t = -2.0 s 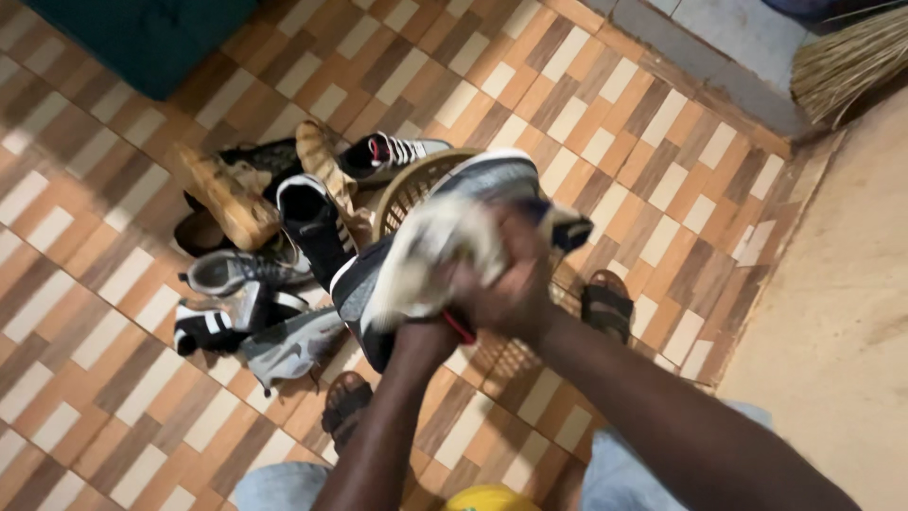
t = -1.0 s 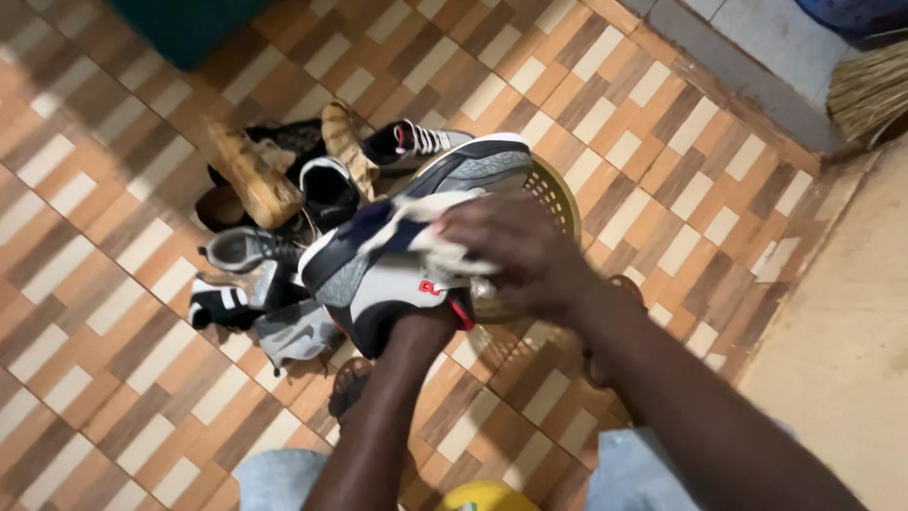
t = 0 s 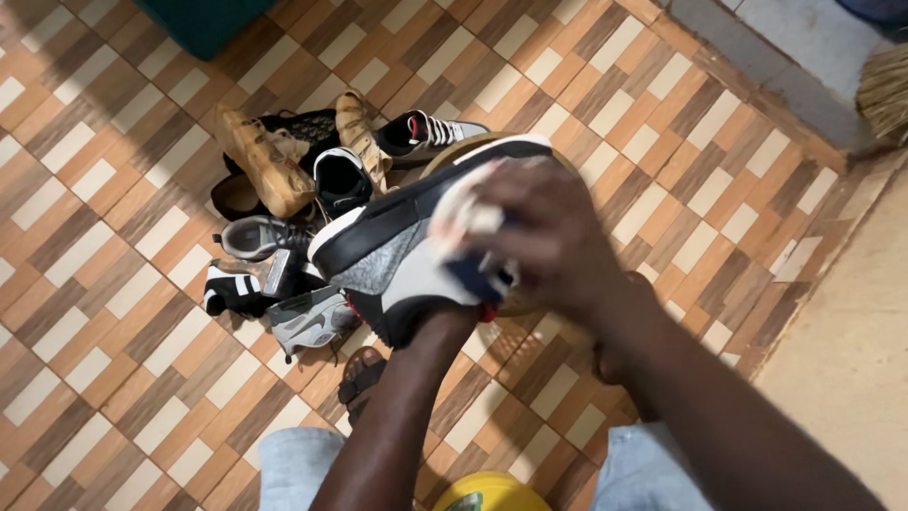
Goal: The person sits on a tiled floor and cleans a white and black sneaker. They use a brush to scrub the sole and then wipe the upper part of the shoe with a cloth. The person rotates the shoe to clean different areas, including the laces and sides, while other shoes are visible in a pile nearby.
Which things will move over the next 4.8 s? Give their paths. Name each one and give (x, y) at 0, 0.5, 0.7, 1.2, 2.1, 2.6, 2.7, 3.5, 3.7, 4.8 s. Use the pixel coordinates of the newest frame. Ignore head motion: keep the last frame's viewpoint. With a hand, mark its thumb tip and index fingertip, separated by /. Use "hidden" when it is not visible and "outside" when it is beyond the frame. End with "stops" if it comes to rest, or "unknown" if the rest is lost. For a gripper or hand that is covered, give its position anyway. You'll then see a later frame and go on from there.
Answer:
grey and black sneaker with red trim: (414, 234) (412, 263) (415, 252) (416, 255) (428, 243) (433, 180) (425, 172) (453, 176) (487, 204) (410, 164)
white and navy cloth: (471, 234) (453, 231) (515, 160) (496, 170) (554, 171) (489, 199) (503, 219) (519, 180) (575, 120) (453, 246)
left hand: (474, 248)/(484, 242) (455, 268)/(457, 264) (445, 275)/(444, 271) (454, 279)/(451, 276) (457, 286)/(454, 284) (438, 192)/(435, 185) (429, 195)/(422, 194) (449, 213)/(445, 200) (456, 222)/(447, 208) (417, 189)/(430, 169)
right hand: (473, 264)/(473, 244) (465, 233)/(452, 225) (533, 180)/(518, 169) (527, 192)/(510, 184) (547, 183)/(546, 184) (499, 242)/(479, 215) (500, 240)/(500, 189) (503, 209)/(540, 159) (560, 138)/(582, 115) (457, 294)/(459, 268)

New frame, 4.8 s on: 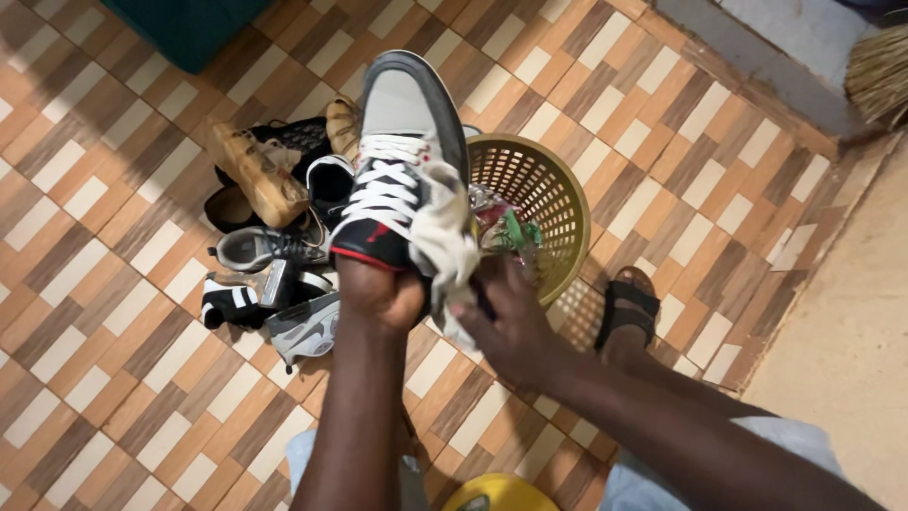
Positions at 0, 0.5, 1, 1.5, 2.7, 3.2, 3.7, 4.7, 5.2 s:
grey and black sneaker with red trim: (400, 168) (450, 199) (440, 188) (464, 200) (485, 213) (461, 192) (447, 200) (439, 173) (444, 178)
white and navy cloth: (447, 248) (445, 235) (466, 204) (450, 285) (587, 125) (514, 214) (508, 226) (496, 261) (494, 212)
left hand: (408, 193)/(420, 172) (487, 237)/(490, 233) (442, 232)/(454, 224) (438, 225)/(461, 224) (510, 253)/(521, 249) (472, 216)/(481, 215) (463, 229)/(473, 225) (427, 205)/(437, 189) (439, 217)/(447, 201)
right hand: (453, 297)/(455, 270) (464, 246)/(487, 166) (474, 251)/(485, 175) (465, 319)/(448, 258) (569, 125)/(615, 100) (503, 215)/(543, 167) (495, 239)/(505, 238) (483, 274)/(496, 227) (493, 230)/(521, 187)

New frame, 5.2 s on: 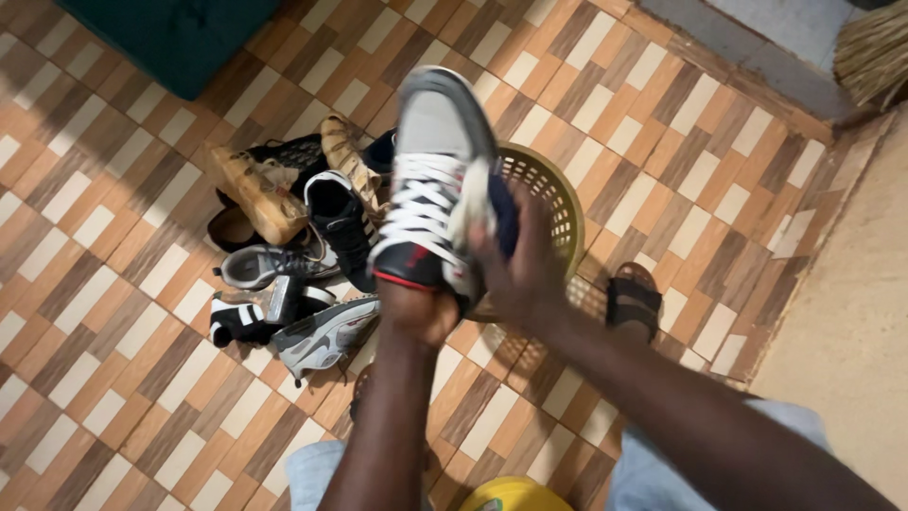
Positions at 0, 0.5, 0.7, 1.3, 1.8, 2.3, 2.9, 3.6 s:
grey and black sneaker with red trim: (430, 182) (384, 190) (378, 203) (431, 184) (477, 136) (456, 190) (456, 175) (409, 182)
white and navy cloth: (482, 213) (494, 277) (505, 261) (526, 198) (583, 162) (541, 193) (551, 183) (499, 203)
left hand: (427, 220)/(434, 204) (356, 225)/(375, 191) (343, 209)/(367, 178) (412, 245)/(423, 222) (386, 217)/(410, 207) (433, 275)/(433, 273) (413, 219)/(388, 175) (342, 318)/(291, 276)
right hand: (481, 230)/(508, 186) (511, 243)/(467, 257) (508, 238)/(501, 234) (501, 229)/(499, 178) (545, 180)/(542, 131) (512, 220)/(508, 167) (529, 198)/(496, 168) (467, 218)/(421, 187)

